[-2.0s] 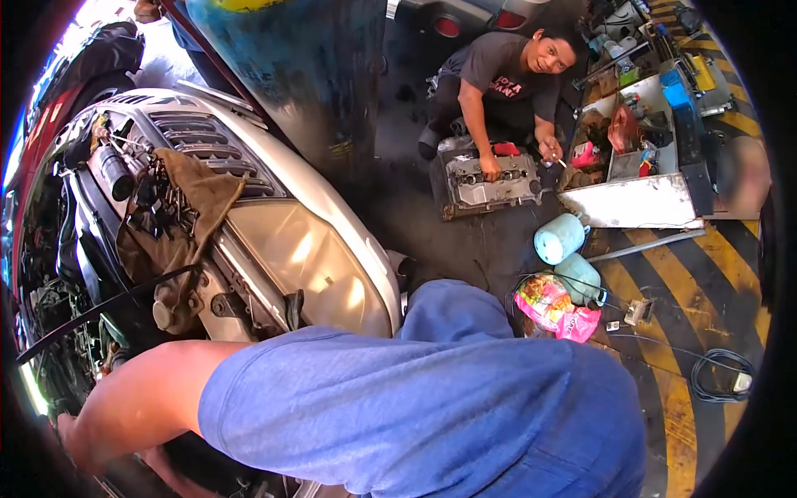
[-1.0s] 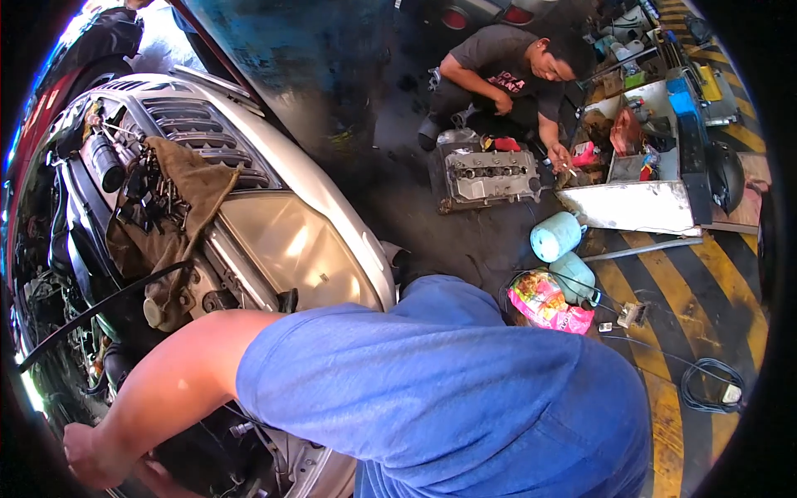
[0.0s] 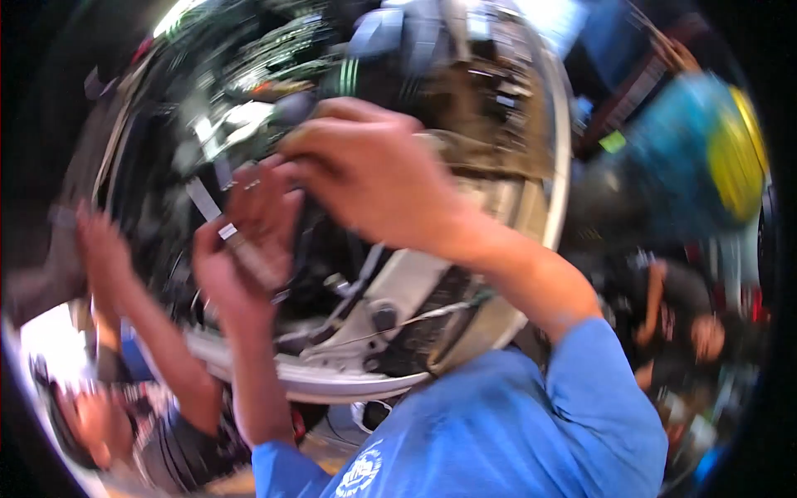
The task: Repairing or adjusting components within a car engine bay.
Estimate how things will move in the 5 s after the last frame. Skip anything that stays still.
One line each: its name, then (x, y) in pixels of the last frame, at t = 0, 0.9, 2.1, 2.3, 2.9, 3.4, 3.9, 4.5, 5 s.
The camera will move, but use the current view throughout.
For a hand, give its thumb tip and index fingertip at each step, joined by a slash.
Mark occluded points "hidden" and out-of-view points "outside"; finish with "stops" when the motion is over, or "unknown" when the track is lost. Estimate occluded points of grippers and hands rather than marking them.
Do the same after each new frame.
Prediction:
wooden-handled screwdriver: (229, 233) (245, 258) (238, 255) (236, 251) (225, 230) (188, 242) stops
small metal screw: (252, 186) hidden (264, 235) (257, 230) hidden hidden hidden hidden hidden
left hand: (214, 228)/(242, 177) (238, 242)/(257, 198) (256, 235)/(267, 239) (253, 233)/(268, 236) (230, 218)/(248, 204) (191, 231)/(201, 210) stops
right hand: (300, 183)/(299, 169) (282, 256)/(264, 242) (271, 239)/(261, 224) (266, 235)/(256, 224) (250, 171)/(249, 166) (257, 141)/(256, 136) stops

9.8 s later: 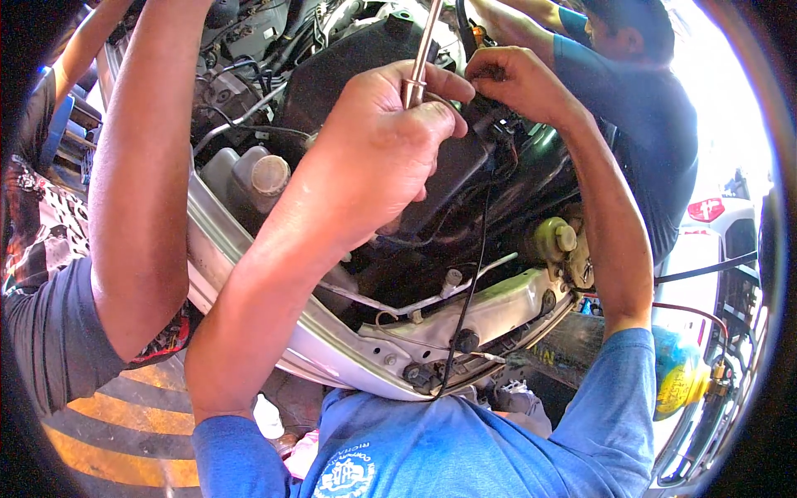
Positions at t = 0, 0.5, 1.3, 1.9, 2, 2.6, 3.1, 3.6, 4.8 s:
wooden-handled screwdriver: (412, 91) (416, 91) (414, 89) (413, 91) (414, 91) (408, 89) (400, 92) (414, 69) (398, 33)
small metal screw: hidden hidden hidden hidden hidden (481, 70) (477, 79) (460, 86) (463, 83)
left hand: (452, 115)/(464, 101) (451, 115)/(463, 99) (448, 115)/(463, 98) (448, 118)/(461, 101) (449, 117)/(460, 100) (445, 112)/(458, 98) (443, 109)/(456, 100) (452, 87)/(464, 80) (425, 55)/(435, 68)
right hand: (476, 82)/(471, 75) (471, 82)/(473, 76) (469, 83)/(470, 75) (468, 83)/(473, 76) (469, 84)/(475, 77) (483, 78)/(476, 63) (485, 76)/(483, 64) (472, 82)/(470, 72) (475, 82)/(477, 74)

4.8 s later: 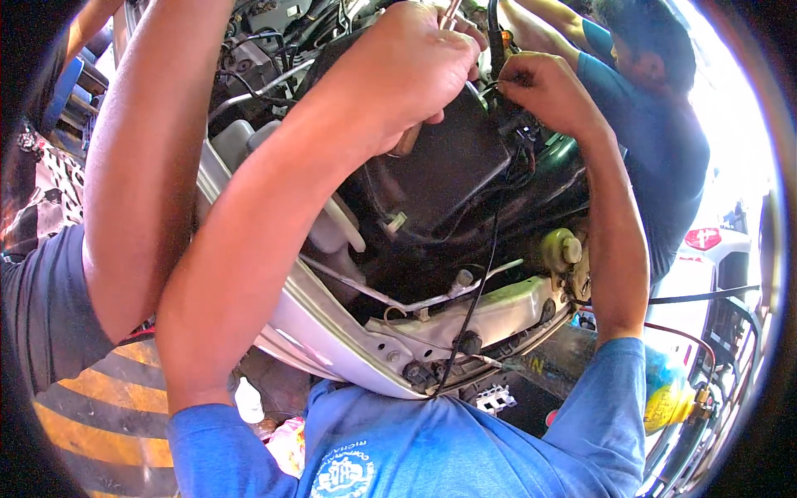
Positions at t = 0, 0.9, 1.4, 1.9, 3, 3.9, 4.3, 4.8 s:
wooden-handled screwdriver: (446, 25) (445, 27) (448, 23) (448, 23) (446, 25) (563, 70) (615, 133) (588, 126)
left hand: (470, 52)/(478, 66) (473, 54)/(479, 68) (471, 49)/(479, 63) (475, 49)/(479, 58) (468, 49)/(472, 51) (582, 91)/(579, 96) (479, 75)/(490, 62) (485, 88)/(486, 76)
right hand: (503, 86)/(505, 78) (504, 85)/(508, 79) (504, 87)/(507, 84) (500, 87)/(505, 84) (503, 90)/(506, 82) (550, 152)/(559, 108) (634, 170)/(636, 141) (608, 152)/(606, 125)

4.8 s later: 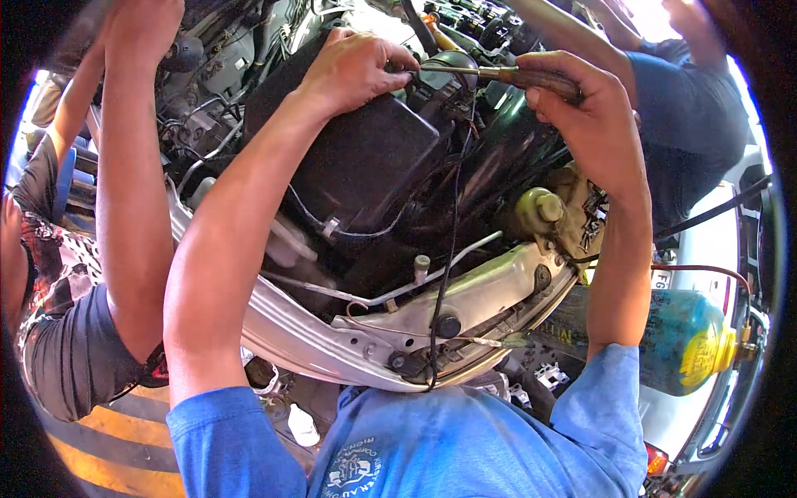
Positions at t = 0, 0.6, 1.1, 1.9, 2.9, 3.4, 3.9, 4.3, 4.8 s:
wooden-handled screwdriver: (498, 73) (490, 66) (486, 66) (461, 41) (429, 23) (439, 29) (459, 29) (467, 31) (468, 32)
right hand: (529, 91)/(519, 64) (522, 83)/(508, 53) (513, 75)/(494, 39) (506, 25)/(490, 13) outside outside outside outside unknown

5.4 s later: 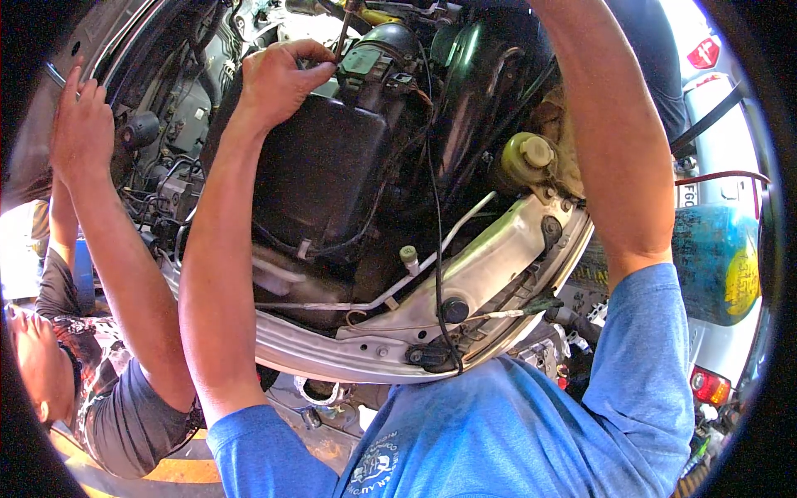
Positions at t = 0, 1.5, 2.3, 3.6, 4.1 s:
wooden-handled screwdriver: (350, 9) (342, 10) (332, 13) (323, 12) (324, 12)

